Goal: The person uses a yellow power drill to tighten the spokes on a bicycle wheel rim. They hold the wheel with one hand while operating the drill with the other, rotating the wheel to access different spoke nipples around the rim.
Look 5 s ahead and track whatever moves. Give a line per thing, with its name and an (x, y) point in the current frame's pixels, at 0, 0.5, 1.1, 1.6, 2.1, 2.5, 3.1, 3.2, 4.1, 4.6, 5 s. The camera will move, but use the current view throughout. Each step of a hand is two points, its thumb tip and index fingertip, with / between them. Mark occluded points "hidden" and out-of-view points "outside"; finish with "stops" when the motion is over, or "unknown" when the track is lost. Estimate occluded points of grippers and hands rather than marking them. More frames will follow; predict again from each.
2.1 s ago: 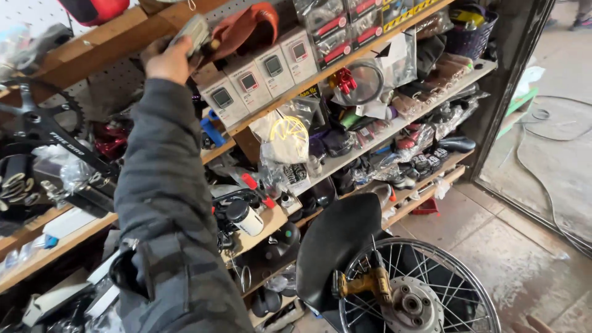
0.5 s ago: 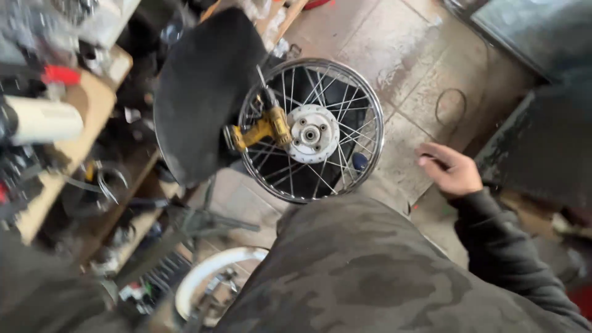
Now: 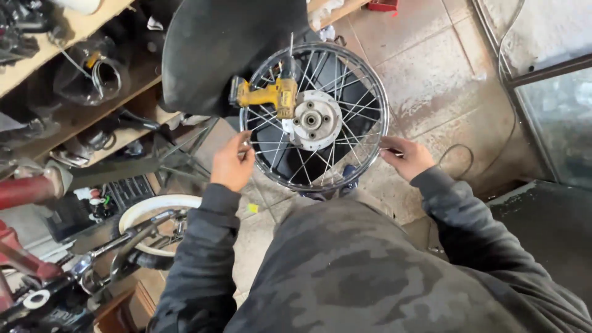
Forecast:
yellow power drill: (275, 95) (267, 108) (212, 250) (181, 262) (139, 184) (192, 142) (248, 75) (279, 15) outside (317, 15) (317, 21)
chrome spoked wheel rim: (314, 118) (306, 138) (306, 120) (248, 166) (300, 134) (311, 124) (323, 129) (326, 131) (334, 128) (338, 142) (337, 147)
left hand: (250, 153)/(248, 133) (264, 110)/(265, 98) (252, 243)/(242, 239) (249, 248)/(241, 242) (198, 266)/(199, 251) (198, 262)/(196, 241) (212, 231)/(207, 209) (203, 219)/(196, 164) (219, 203)/(227, 155) (216, 205)/(192, 151) (215, 199)/(193, 151)
right hand: (382, 154)/(383, 139) (373, 125)/(386, 114) (371, 99)/(366, 57) (337, 174)/(314, 114) (318, 156)/(280, 130) (317, 154)/(284, 129) (320, 166)/(283, 137) (320, 171)/(282, 144) (322, 160)/(283, 141) (310, 141)/(280, 146) (299, 147)/(281, 147)

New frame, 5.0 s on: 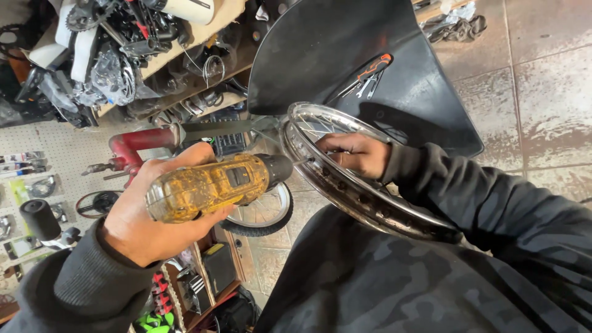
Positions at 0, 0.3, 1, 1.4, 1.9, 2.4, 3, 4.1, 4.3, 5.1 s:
yellow power drill: (220, 185) (219, 182) (182, 186) (230, 194) (235, 224) (238, 227) (234, 218) (214, 182) (227, 179) (228, 147)
chrome spoked wheel rim: (366, 176) (365, 175) (379, 172) (376, 170) (374, 170) (377, 170) (377, 173) (375, 172) (375, 173) (380, 176)
left hand: (225, 211)/(218, 165) (225, 209)/(211, 157) (217, 211)/(200, 161) (233, 219)/(236, 180) (240, 231)/(251, 191) (234, 237)/(244, 200) (232, 231)/(235, 208) (207, 201)/(236, 178) (228, 210)/(249, 177) (226, 137)/(252, 140)
right hand: (332, 163)/(316, 157) (346, 174)/(333, 166) (355, 169)/(352, 169) (352, 164)/(348, 162) (349, 168)/(345, 164) (345, 168)/(343, 163) (352, 173)/(340, 160) (356, 178)/(348, 175) (358, 183)/(353, 183) (360, 190)/(354, 189)

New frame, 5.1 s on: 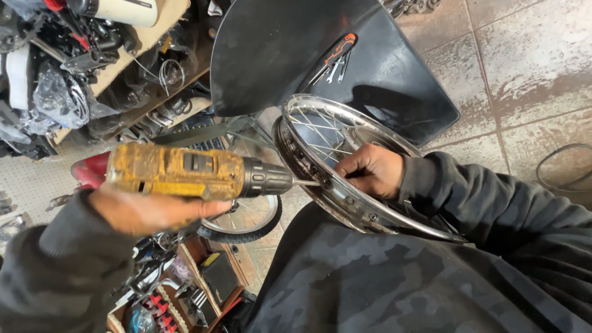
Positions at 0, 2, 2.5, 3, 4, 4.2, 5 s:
yellow power drill: (196, 172) (198, 178) (167, 261) (209, 245) (214, 244) stops
chrome spoked wheel rim: (361, 172) (369, 180) (367, 173) (363, 162) stops
left hand: (191, 163)/(221, 158) (217, 216)/(238, 179) (201, 266)/(196, 230) (224, 265)/(220, 241) (227, 265)/(228, 242) (225, 263)/(231, 234) (226, 262)/(230, 217)
right hand: (343, 190)/(336, 190) (349, 188)/(338, 176) (365, 186)/(351, 173) (355, 182)/(349, 178) (355, 182)/(347, 179) stops

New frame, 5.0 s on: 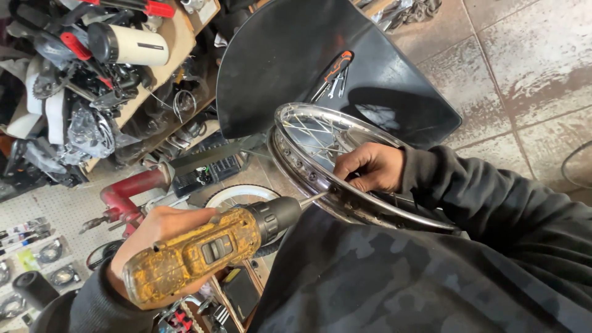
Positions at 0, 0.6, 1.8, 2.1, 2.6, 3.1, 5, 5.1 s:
yellow power drill: (211, 250) (211, 246) (208, 252) (218, 256) (262, 260) (243, 249) (205, 218) (206, 219)
chrome spoked wheel rim: (357, 171) (359, 175) (345, 168) (349, 169) (352, 169) (354, 171) (372, 175) (371, 174)
left hand: (220, 268)/(225, 226) (221, 266)/(225, 233) (224, 270)/(229, 238) (227, 279)/(228, 237) (261, 295)/(246, 246) (250, 273)/(250, 245) (208, 229)/(224, 199) (184, 211)/(213, 192)
right hand: (349, 194)/(339, 191) (351, 196)/(340, 192) (317, 161)/(317, 166) (314, 157)/(311, 162) (315, 159)/(308, 160) (315, 160)/(310, 163) (340, 176)/(334, 172) (340, 177)/(332, 171)

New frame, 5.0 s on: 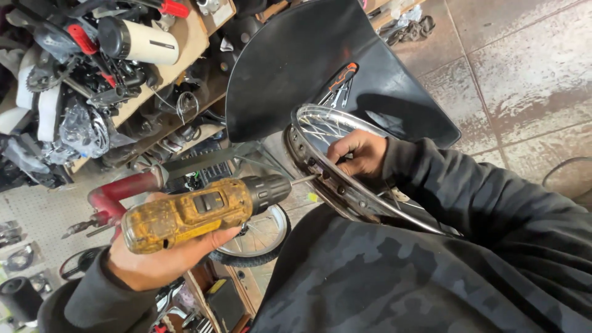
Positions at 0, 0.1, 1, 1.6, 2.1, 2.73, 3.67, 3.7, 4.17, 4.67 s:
yellow power drill: (204, 210) (205, 211) (223, 231) (217, 226) (209, 211) (205, 251) (211, 213) (210, 214) (198, 220) (200, 214)
left hand: (206, 220)/(223, 192) (184, 201)/(213, 185) (233, 252)/(229, 222) (228, 245)/(206, 202) (232, 230)/(231, 208) (228, 266)/(232, 241) (239, 238)/(244, 220) (236, 237)/(236, 216) (220, 237)/(227, 223) (220, 231)/(223, 211)
right hand: (336, 176)/(331, 171) (336, 177)/(329, 170) (333, 178)/(323, 170) (355, 180)/(343, 174) (340, 185)/(337, 184) (342, 183)/(335, 181) (345, 206)/(333, 200) (345, 205)/(334, 199) (342, 199)/(334, 196) (343, 196)/(336, 192)

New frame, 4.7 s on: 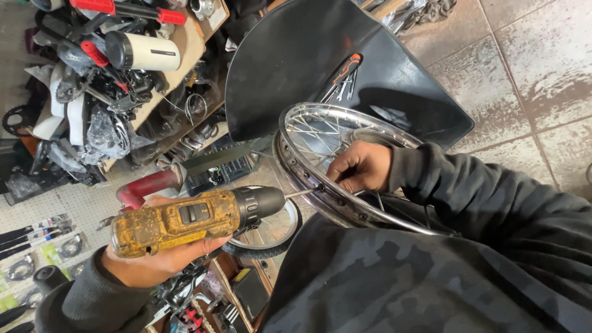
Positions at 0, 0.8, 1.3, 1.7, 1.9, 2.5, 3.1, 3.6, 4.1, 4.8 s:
yellow power drill: (194, 218) (202, 222) (172, 241) (216, 247) (213, 242) (208, 237) (214, 246) (219, 251) (238, 267) (227, 258)
chrome spoked wheel rim: (361, 173) (358, 173) (357, 170) (359, 168) (357, 167) (344, 163) (337, 163) (350, 164) (351, 166) (356, 172)
left hand: (215, 233)/(216, 214) (224, 242)/(222, 217) (207, 256)/(200, 229) (232, 270)/(237, 253) (231, 266)/(235, 252) (237, 250)/(231, 232) (229, 263)/(234, 255) (230, 267)/(238, 252) (232, 267)/(243, 224) (227, 290)/(234, 227)
right hand: (339, 194)/(332, 190) (340, 191)/(332, 190) (354, 192)/(338, 187) (355, 194)/(351, 189) (355, 192)/(348, 189) (364, 183)/(358, 179) (353, 182)/(350, 179) (355, 183)/(351, 180) (351, 186)/(347, 185) (352, 191)/(342, 189)

